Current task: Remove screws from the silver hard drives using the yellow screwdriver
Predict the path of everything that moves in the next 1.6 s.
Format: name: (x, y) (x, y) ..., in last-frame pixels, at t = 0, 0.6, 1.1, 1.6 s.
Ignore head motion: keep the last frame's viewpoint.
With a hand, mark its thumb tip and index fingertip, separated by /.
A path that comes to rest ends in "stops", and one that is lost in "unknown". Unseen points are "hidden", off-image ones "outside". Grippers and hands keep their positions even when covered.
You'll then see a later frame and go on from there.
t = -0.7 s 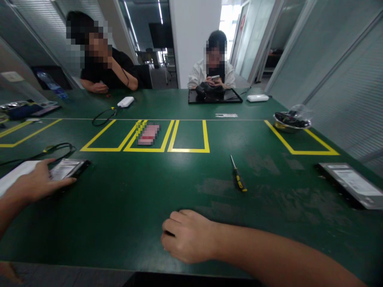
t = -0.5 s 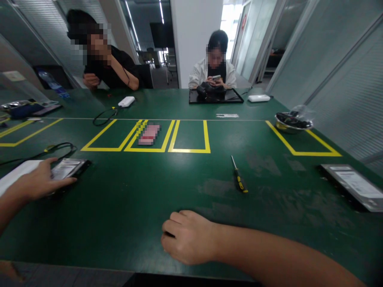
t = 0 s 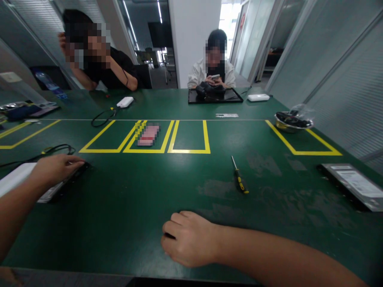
left hand: (85, 161)/(82, 161) (84, 162)/(80, 164) (87, 161)/(81, 163) (82, 171)/(81, 169)

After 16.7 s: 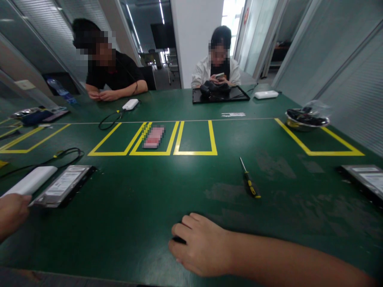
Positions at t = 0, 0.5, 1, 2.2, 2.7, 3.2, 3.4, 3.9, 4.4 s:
silver hard drive: (370, 183) (370, 183) (370, 183) hidden hidden (375, 177) (358, 154) (220, 178) (209, 180)
right hand: (177, 260)/(177, 248) (176, 260)/(176, 248) (177, 266)/(180, 262) (318, 170)/(327, 159) unknown

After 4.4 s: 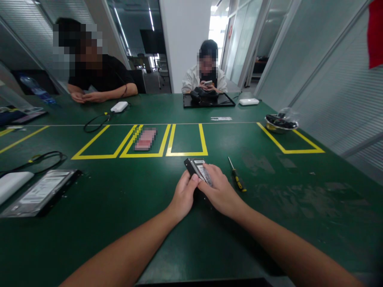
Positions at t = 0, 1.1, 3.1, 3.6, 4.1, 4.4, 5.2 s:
silver hard drive: (202, 174) (202, 181) (202, 185) stops
left hand: (196, 173)/(201, 166) (192, 174)/(193, 174) (202, 182)/(194, 164) (202, 181)/(193, 163) (202, 182)/(194, 164) stops
right hand: (200, 179)/(197, 162) (204, 202)/(202, 181) (319, 182)/(329, 183) (305, 172)/(317, 171) (295, 162)/(306, 154) (311, 175)/(318, 182) (308, 175)/(310, 180)

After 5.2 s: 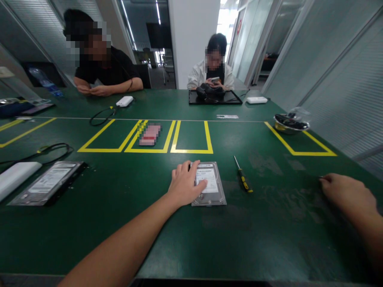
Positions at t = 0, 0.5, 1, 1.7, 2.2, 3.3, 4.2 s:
silver hard drive: (208, 183) (208, 183) (208, 183) (207, 186) (207, 190) stops
left hand: (205, 180)/(200, 162) (205, 180)/(199, 162) (205, 180)/(200, 162) (205, 183)/(201, 163) (205, 188)/(198, 161) (209, 179)/(211, 177) (208, 179)/(210, 177)
right hand: (319, 179)/(322, 183) (322, 180)/(322, 186) (321, 175)/(320, 181) (299, 156)/(299, 156) (215, 163)/(215, 173) (212, 175)/(214, 184) (211, 176)/(213, 184)

